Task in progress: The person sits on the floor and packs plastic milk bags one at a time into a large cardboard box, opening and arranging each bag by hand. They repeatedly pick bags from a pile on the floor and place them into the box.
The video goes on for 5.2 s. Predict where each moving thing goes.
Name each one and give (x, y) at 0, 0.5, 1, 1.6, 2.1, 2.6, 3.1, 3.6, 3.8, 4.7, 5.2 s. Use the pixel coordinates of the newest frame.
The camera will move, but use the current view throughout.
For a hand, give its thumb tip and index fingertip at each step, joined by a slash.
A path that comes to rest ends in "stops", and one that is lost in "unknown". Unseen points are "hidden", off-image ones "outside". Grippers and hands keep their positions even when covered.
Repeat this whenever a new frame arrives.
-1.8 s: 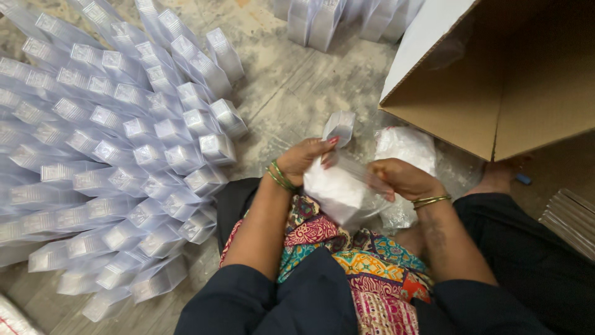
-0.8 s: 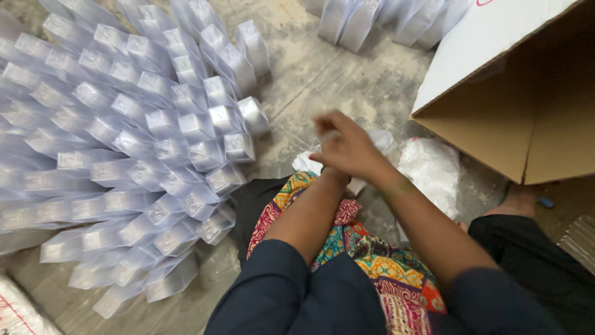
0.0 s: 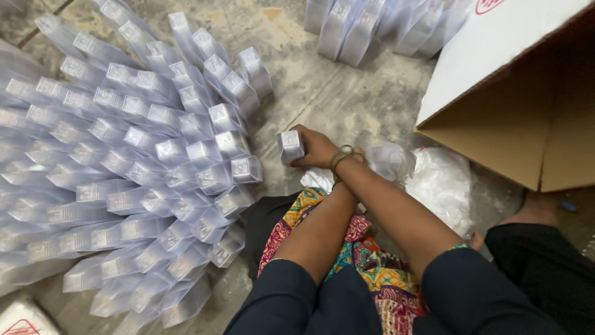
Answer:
bundle of white plastic bags: (318, 181) (323, 181) (350, 188) (376, 225) (387, 222) (384, 227) (381, 243) (360, 199) (355, 196) (333, 190) (338, 193)
stack of clear plastic containers: (387, 161) (387, 161) (387, 161) (387, 161) (387, 161) (387, 161) (387, 161) (387, 161) (400, 179) (393, 183) (529, 132)
stack of clear plastic containers: (291, 146) (410, 144) (399, 154) (414, 166) (414, 166) (414, 166) (414, 166) (414, 166) (421, 159) (418, 154) (589, 83)
thin clear plastic bag: (388, 164) (374, 175) (400, 205) (400, 205) (400, 205) (400, 205) (400, 205) hidden hidden (397, 195) (525, 147)
thin clear plastic bag: hidden hidden hidden hidden (390, 200) (393, 205) (402, 231) (395, 152) (398, 156) (408, 165) (568, 100)
left hand: (362, 161)/(359, 160) (355, 149)/(351, 150) (340, 144)/(338, 149) (340, 170)/(367, 168) (381, 195)/(380, 187) (381, 189)/(383, 190) (384, 198)/(383, 212) (359, 150)/(353, 150) (359, 154)/(351, 151) (369, 172)/(369, 167) (380, 175)/(376, 168)
right hand: (284, 167)/(281, 132) (394, 171)/(400, 133) (396, 181)/(410, 144) (386, 207)/(382, 193) (405, 190)/(404, 194) (416, 184)/(414, 192) (431, 227)/(420, 222) (411, 157)/(406, 144) (429, 156)/(443, 123) (375, 201)/(382, 184) (495, 146)/(521, 137)

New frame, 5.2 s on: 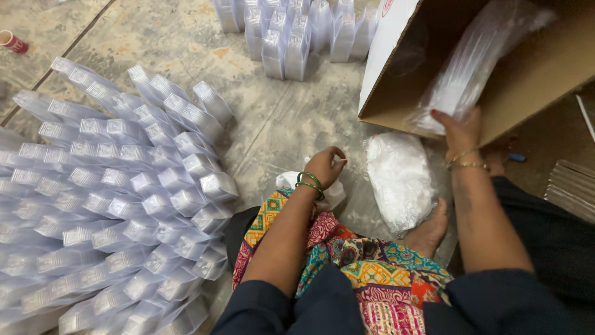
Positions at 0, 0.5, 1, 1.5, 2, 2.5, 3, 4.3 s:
bundle of white plastic bags: (311, 189) (318, 184) (338, 179) (330, 255) (313, 275) (319, 257) (314, 278) (309, 287)
opened packet of milk bags: (400, 180) (400, 180) (400, 180) (400, 180) (400, 180) (396, 167) (369, 156) (406, 186)
left hand: (344, 163)/(340, 158) (352, 157)/(349, 153) (327, 133)/(334, 132) (285, 216)/(297, 204) (314, 260)/(317, 258) (332, 247)/(327, 244) (326, 261)/(322, 260) (312, 267)/(313, 265)
right hand: (433, 113)/(453, 101) (433, 54)/(444, 45) (422, 120)/(426, 117) (355, 200)/(349, 187) (376, 194)/(391, 146) (386, 165)/(392, 144) (412, 143)/(395, 138) (406, 171)/(392, 152)

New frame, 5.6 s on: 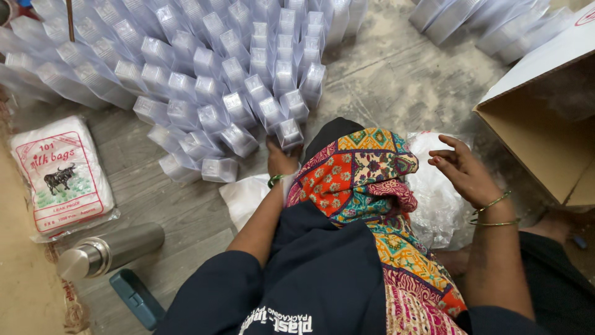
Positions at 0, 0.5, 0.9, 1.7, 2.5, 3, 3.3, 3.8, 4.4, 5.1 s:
bundle of white plastic bags: (249, 198) (252, 184) (277, 145) (372, 123) (366, 152) (407, 147) (398, 140) (419, 142) (412, 160) (404, 171)
stack of clear plastic containers: (313, 83) (342, 80) (392, 67) hidden (407, 79) (426, 81) (447, 84) stops
stack of clear plastic containers: (295, 105) (323, 92) (366, 72) hidden (364, 72) stops
stack of clear plastic containers: (290, 134) (305, 124) (338, 97) hidden (337, 100) stops
stack of clear plastic containers: (271, 114) (297, 98) (339, 69) hidden (338, 71) stops
thin clear plastic bag: hidden hidden hidden hidden hidden hidden hidden hidden (425, 143) (419, 161)
left hand: (302, 144)/(263, 133) (316, 140)/(278, 108) (345, 117)/(321, 83) (395, 14)/(378, 22) (392, 80)/(391, 85) (454, 69)/(444, 67) (411, 68)/(400, 70) (431, 105)/(416, 99) (421, 136)/(422, 126) (413, 135)/(408, 143)
right hand: (438, 161)/(439, 139) (440, 163)/(444, 140) (447, 166)/(454, 144) (450, 163)/(461, 149) (393, 97)/(403, 72) (485, 140)/(481, 122) (399, 152)/(428, 123) (458, 107)/(447, 107) (446, 129)/(442, 129) (449, 133)/(441, 141)

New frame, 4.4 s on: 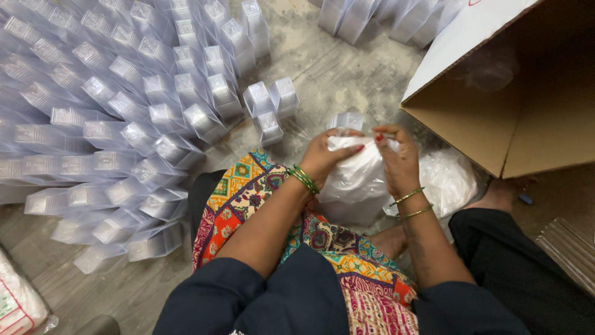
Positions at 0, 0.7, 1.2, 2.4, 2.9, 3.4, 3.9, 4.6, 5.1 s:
bundle of white plastic bags: (356, 175) (355, 182) (351, 188) (333, 197) (333, 197) (325, 199) (318, 193) (337, 191) (345, 202)
stack of clear plastic containers: (284, 96) (284, 96) (284, 96) (284, 96) (287, 93) (388, 166) (405, 156) (361, 153) (361, 153)
thin clear plastic bag: (364, 154) (366, 169) (364, 172) (360, 151) (345, 159) (342, 166) (336, 163) (329, 152) (329, 152)
left hand: (358, 149)/(357, 137) (354, 144)/(351, 152) (356, 151)/(354, 157) (330, 151)/(329, 143) (334, 155)/(328, 145) (321, 173)/(317, 161) (315, 160)/(310, 143) (307, 133)/(320, 131) (323, 155)/(334, 142)
right hand: (379, 137)/(377, 136) (385, 138)/(381, 146) (390, 137)/(384, 142) (391, 121)/(391, 120) (284, 111)/(281, 77) (372, 173)/(385, 146) (372, 172)/(383, 147) (372, 159)/(380, 134) (361, 173)/(368, 176)

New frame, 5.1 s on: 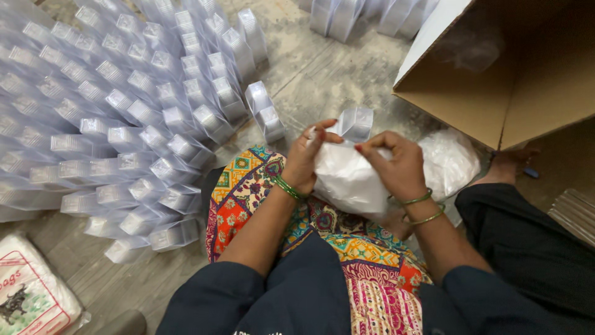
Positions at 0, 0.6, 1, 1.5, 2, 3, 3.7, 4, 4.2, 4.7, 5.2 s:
bundle of white plastic bags: (349, 179) (356, 178) (356, 188) (336, 191) (332, 181) (335, 195) (335, 201) (334, 201) (333, 203) (337, 208) (347, 209)
stack of clear plastic containers: (346, 133) (346, 133) (346, 133) (346, 133) (346, 133) (352, 136) (486, 100) (491, 91) (495, 71) (492, 56) (492, 56)
stack of clear plastic containers: (356, 123) (356, 123) (356, 123) (356, 123) (356, 123) (356, 128) (559, 56) (500, 78) (502, 58) (495, 48) (495, 48)
thin clear plastic bag: (331, 134) (331, 134) hidden hidden hidden (344, 147) (464, 113) (484, 105) (491, 78) hidden hidden
thin clear plastic bag: (350, 156) (359, 158) (365, 176) (384, 156) (357, 133) (353, 136) (530, 74) (494, 88) (499, 66) (494, 51) (494, 51)
left hand: (324, 135)/(333, 124) (343, 141)/(346, 142) (350, 138)/(358, 142) (336, 125)/(337, 135) (324, 129)/(319, 131) (327, 158)/(329, 143) (336, 161)/(340, 140) (339, 163)/(343, 143) (340, 164)/(344, 146) (348, 171)/(347, 166) (346, 171)/(346, 164)
right hand: (361, 149)/(369, 152) (375, 137)/(383, 142) (383, 131)/(380, 140) (413, 123)/(404, 127) (377, 117)/(373, 118) (330, 153)/(339, 135) (443, 123)/(464, 113) (473, 102)/(509, 110) (475, 80)/(514, 84) (396, 104)/(419, 95) (269, 141)/(289, 114)

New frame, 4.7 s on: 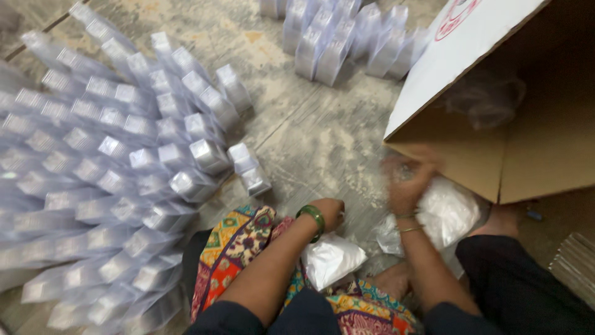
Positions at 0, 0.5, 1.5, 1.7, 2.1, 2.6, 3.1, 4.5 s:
bundle of white plastic bags: (332, 261) (343, 257) (329, 216) (332, 213) (341, 211) (335, 222) (326, 240) (298, 216)
stack of clear plastic containers: (255, 181) (252, 186) (309, 173) stops
thin clear plastic bag: hidden hidden hidden hidden (351, 193) (345, 198) (341, 221) (334, 179)
left hand: (341, 219)/(340, 212) (340, 216)/(339, 207) (315, 152)/(328, 154) (311, 150)/(329, 150) (337, 184)/(338, 174) (330, 175)/(335, 173) (325, 180)/(322, 195) (319, 182)/(317, 175)
right hand: (388, 159)/(412, 149) (253, 201)/(275, 170) (365, 154)/(371, 149) (345, 192)/(351, 177) (366, 173)/(367, 177) (368, 170)/(366, 175) (358, 201)/(350, 204) (233, 178)/(230, 138)

